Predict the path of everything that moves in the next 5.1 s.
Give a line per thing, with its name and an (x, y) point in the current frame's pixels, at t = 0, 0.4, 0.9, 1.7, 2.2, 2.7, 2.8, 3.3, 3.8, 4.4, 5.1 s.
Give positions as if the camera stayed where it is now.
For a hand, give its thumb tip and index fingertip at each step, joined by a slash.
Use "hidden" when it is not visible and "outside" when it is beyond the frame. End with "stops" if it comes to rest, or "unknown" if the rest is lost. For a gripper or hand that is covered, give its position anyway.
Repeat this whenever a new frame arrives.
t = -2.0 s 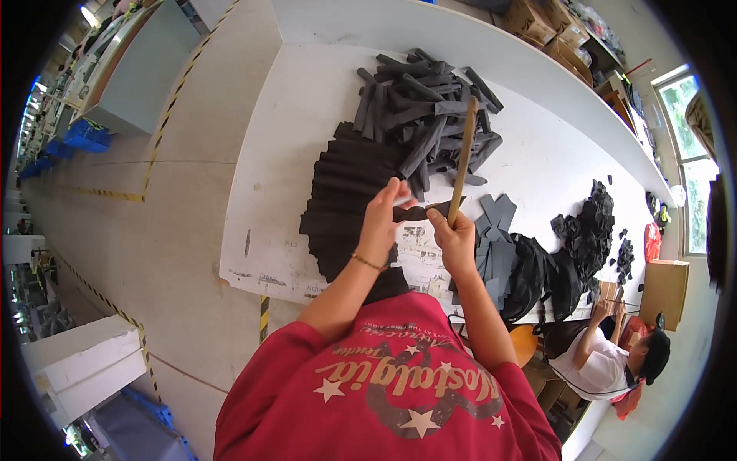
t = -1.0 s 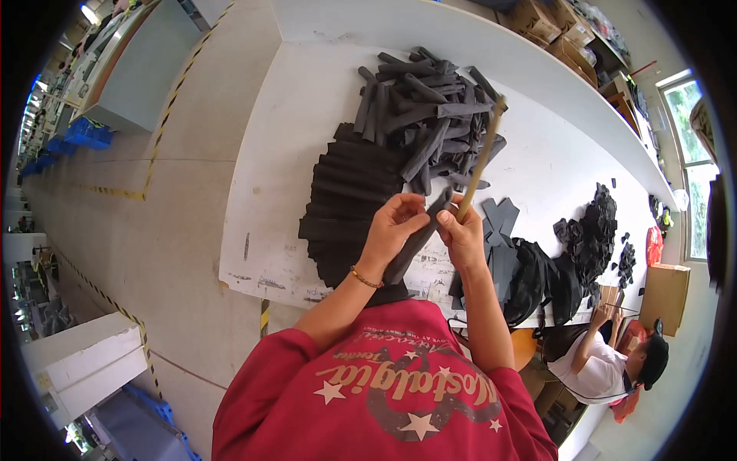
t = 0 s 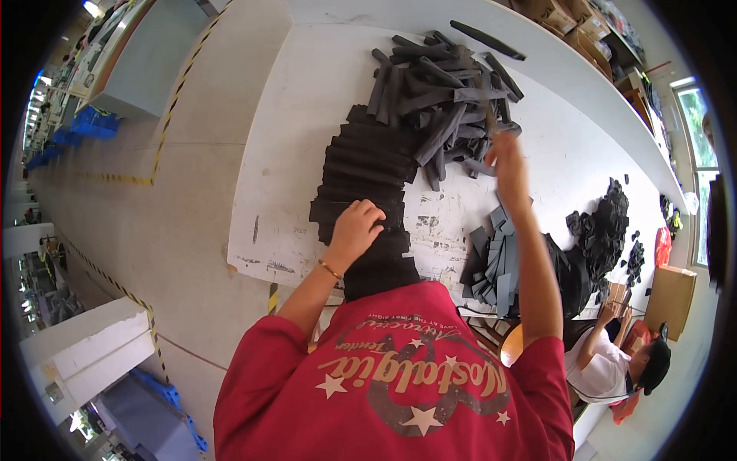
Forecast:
wooden stick: (489, 115) (436, 224) (410, 220) (401, 230) (421, 253) (449, 219) (431, 190) (506, 130) (443, 163) (440, 231) (405, 210)
dark grey fabric tube: (359, 214) (356, 213) (395, 210) (389, 204) (398, 216) (390, 201) (406, 212) (453, 197) (440, 63) (364, 115) (364, 115)
dark grey fabric tube: hidden hidden hidden hidden hidden hidden hidden hidden (356, 207) (354, 212) (398, 201)
left hand: (382, 226)/(380, 222) (371, 217)/(369, 212) (409, 214)/(402, 201) (381, 182)/(383, 184) (371, 173)/(389, 173) (340, 165)/(353, 168) (363, 175)/(374, 180) (441, 225)/(447, 238) (377, 213)/(378, 203) (379, 213)/(376, 211) (379, 189)/(363, 176)
right hand: (498, 144)/(496, 138) (474, 238)/(473, 230) (423, 233)/(421, 227) (416, 253)/(416, 246) (433, 275)/(431, 275) (437, 269)/(450, 251) (425, 235)/(434, 228) (472, 176)/(469, 178) (480, 188)/(475, 184) (471, 243)/(468, 238) (426, 244)/(424, 229)

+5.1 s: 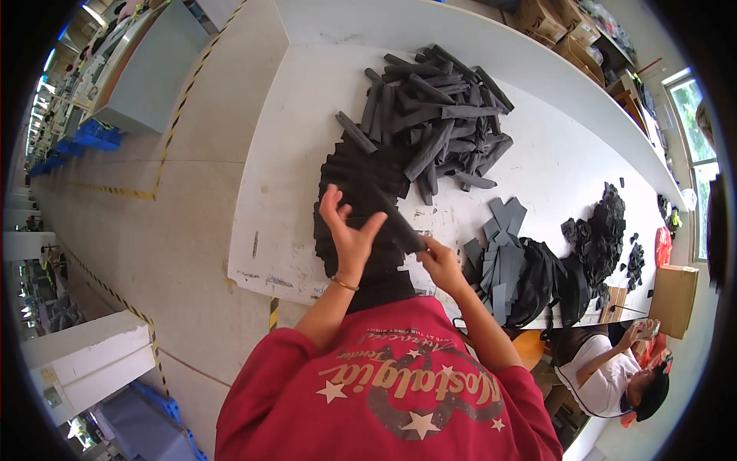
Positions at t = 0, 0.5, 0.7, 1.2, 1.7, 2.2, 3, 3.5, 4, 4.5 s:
wooden stick: (397, 225) (391, 224) (404, 219) (399, 249) (427, 262) (426, 286) (498, 208) (604, 191) (544, 172) (503, 146)
dark grey fabric tube: (389, 217) (393, 227) (405, 223) (386, 223) (422, 219) (373, 205) (466, 242) (526, 220) (482, 253) (442, 89)
left hand: (370, 205)/(354, 193) (380, 204)/(391, 202) (396, 199)/(405, 197) (380, 183)/(386, 190) (428, 179)/(433, 194) (388, 152)/(394, 165) (476, 250)/(472, 249) (458, 287)/(451, 302) (481, 245)/(480, 252) (375, 125)/(366, 131)
right hand: (419, 258)/(417, 243) (408, 259)/(413, 246) (417, 255)/(421, 247) (406, 274)/(407, 277) (429, 293)/(426, 298) (430, 325)/(428, 325) (486, 251)/(488, 249) (574, 210)/(563, 215) (519, 208)/(511, 218) (494, 185)/(489, 196)

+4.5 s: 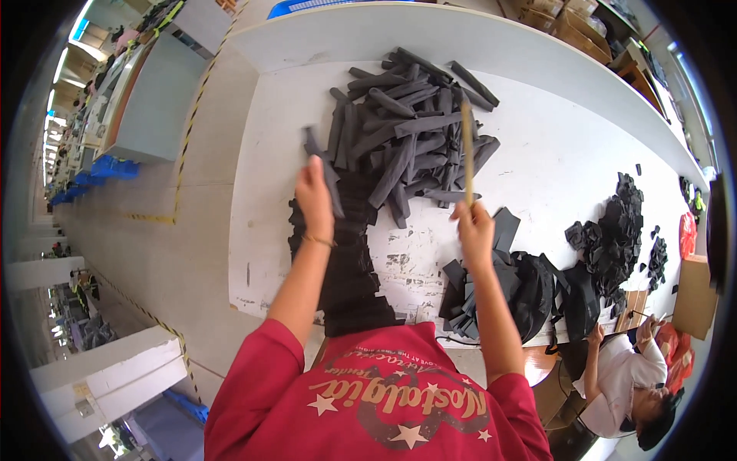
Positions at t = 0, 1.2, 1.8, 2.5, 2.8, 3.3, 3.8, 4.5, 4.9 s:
wooden stick: (469, 156) (446, 263) (420, 299) (380, 258) (381, 253) (390, 289) (386, 292) (399, 304) (411, 199)
dark grey fabric tube: hidden (343, 297) (354, 287) (380, 258) (381, 255) (375, 265) (363, 246) (349, 251) (389, 254)
left hand: (322, 160)/(320, 165) (364, 293)/(359, 289) (364, 293)/(362, 286) (377, 252)/(390, 249) (378, 247)/(392, 246) (364, 219)/(375, 234) (347, 215)/(368, 222) (313, 205)/(325, 214) (371, 228)/(365, 214)
right hand: (460, 204)/(457, 216) (452, 297)/(450, 298) (458, 315)/(458, 309) (400, 303)/(400, 297) (399, 299)/(402, 286) (406, 330)/(402, 328) (409, 339)/(406, 339) (425, 347)/(432, 342) (402, 261)/(406, 264)

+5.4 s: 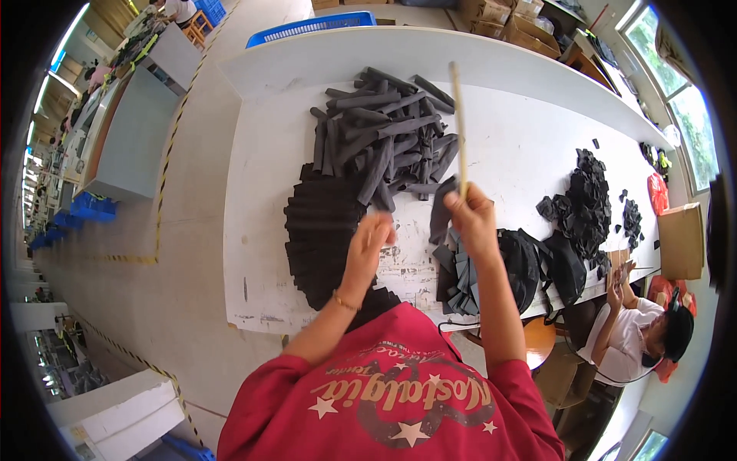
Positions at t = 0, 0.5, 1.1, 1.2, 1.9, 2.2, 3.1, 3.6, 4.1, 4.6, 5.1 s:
wooden stick: (461, 133) (426, 168) (461, 109) (420, 134) (433, 277) (380, 263) (394, 281) (478, 289) (382, 205) (524, 152) (554, 118)
dark grey fabric tube: (441, 211) (411, 249) (439, 93) (430, 96) hidden hidden hidden hidden hidden hidden hidden
dark grey fabric tube: hidden hidden hidden hidden (370, 284) (373, 262) (370, 254) (323, 223) (386, 253) (466, 227) (505, 176)
left hand: (387, 226)/(394, 227) (409, 211)/(411, 221) (380, 287)/(376, 285) (381, 296)/(376, 293) (375, 280)/(373, 277) (410, 276)/(406, 271) (356, 212)/(359, 215) (311, 189)/(317, 197) (380, 224)/(376, 213) (449, 251)/(447, 262) (419, 240)/(423, 248)
right hand: (449, 193)/(451, 200) (424, 228)/(421, 230) (457, 134)/(452, 140) (444, 175)/(440, 179) (478, 281)/(475, 275) (414, 289)/(407, 277) (414, 312)/(410, 307) (481, 324)/(482, 325) (405, 255)/(407, 253) (495, 202)/(492, 210) (530, 161)/(519, 172)

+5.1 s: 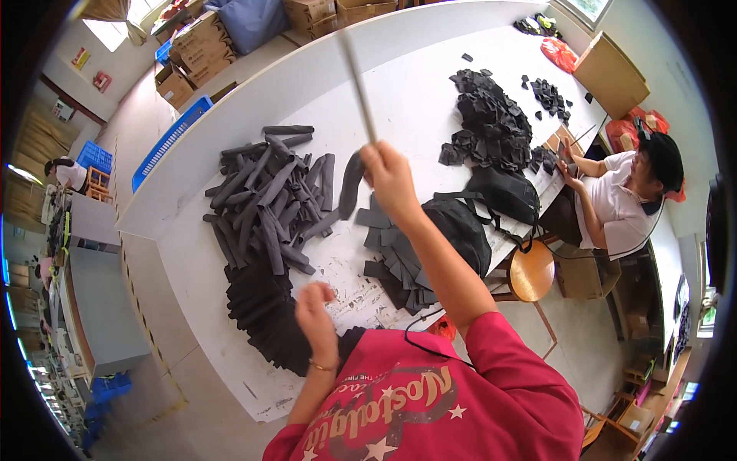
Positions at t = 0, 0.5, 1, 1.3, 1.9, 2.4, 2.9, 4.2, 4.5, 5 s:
wooden stick: (360, 92) (317, 193) (304, 222) (297, 236) (334, 249) (350, 267) (351, 302) (288, 306) (291, 304) (312, 321)
dark grey fabric tube: (350, 184) (343, 267) hidden hidden hidden hidden hidden hidden hidden hidden
bunch of flat black fabric strips: (349, 343) (349, 343) (349, 343) (352, 353) (308, 339) (265, 328) stops
left hand: (321, 288)/(331, 290) (324, 234)/(335, 245) (345, 328)/(341, 327) (364, 361)/(345, 339) (310, 346)/(299, 338) (304, 316)/(298, 314) (298, 314)/(297, 312) (271, 314)/(279, 306) (263, 311)/(271, 301) (259, 306)/(271, 304)
right hand: (365, 152)/(363, 169) (343, 241)/(353, 248) (290, 133)/(298, 139) (334, 254)/(338, 259) (365, 270)/(364, 272) (383, 283)/(382, 280) (388, 302)/(386, 296) (328, 328)/(320, 314) (327, 328)/(321, 316) (335, 339)/(336, 340)

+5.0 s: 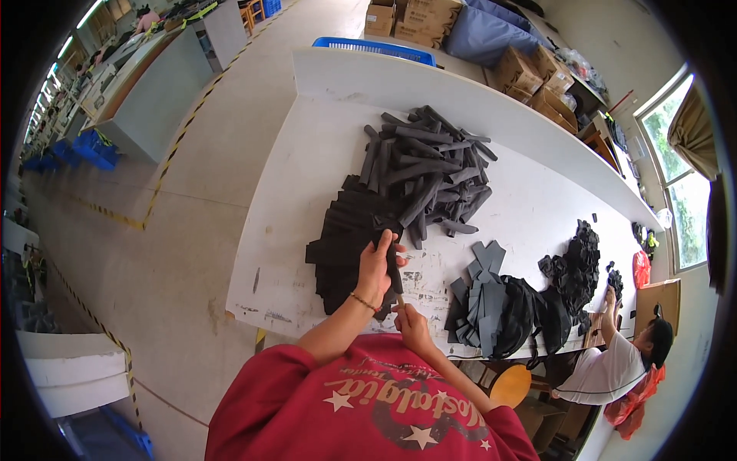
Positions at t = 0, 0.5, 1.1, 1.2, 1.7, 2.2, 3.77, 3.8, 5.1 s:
wooden stick: (396, 280) (424, 318) (410, 224) (432, 196) (507, 122) (420, 267) (362, 248) (362, 246) (445, 304)
dark grey fabric tube: (391, 259) (380, 270) (424, 271) (435, 260) (465, 146) (424, 134) hidden hidden hidden
dark grey fabric tube: hidden hidden hidden hidden hidden (350, 253) (362, 246) (362, 245) (386, 273)
left hand: (389, 231)/(395, 239) (349, 220)/(361, 228) (440, 258)/(441, 264) (443, 265)/(439, 278) (386, 279)/(380, 271) (358, 265)/(356, 258) (355, 240)/(361, 234) (356, 240)/(365, 235) (347, 216)/(359, 220)
right hand: (403, 309)/(397, 310) (448, 354)/(455, 354) (432, 254)/(437, 259) (443, 243)/(447, 251) (502, 141)/(511, 139) (454, 280)/(452, 273) (389, 286)/(385, 276) (389, 281)/(387, 272) (457, 330)/(457, 331)

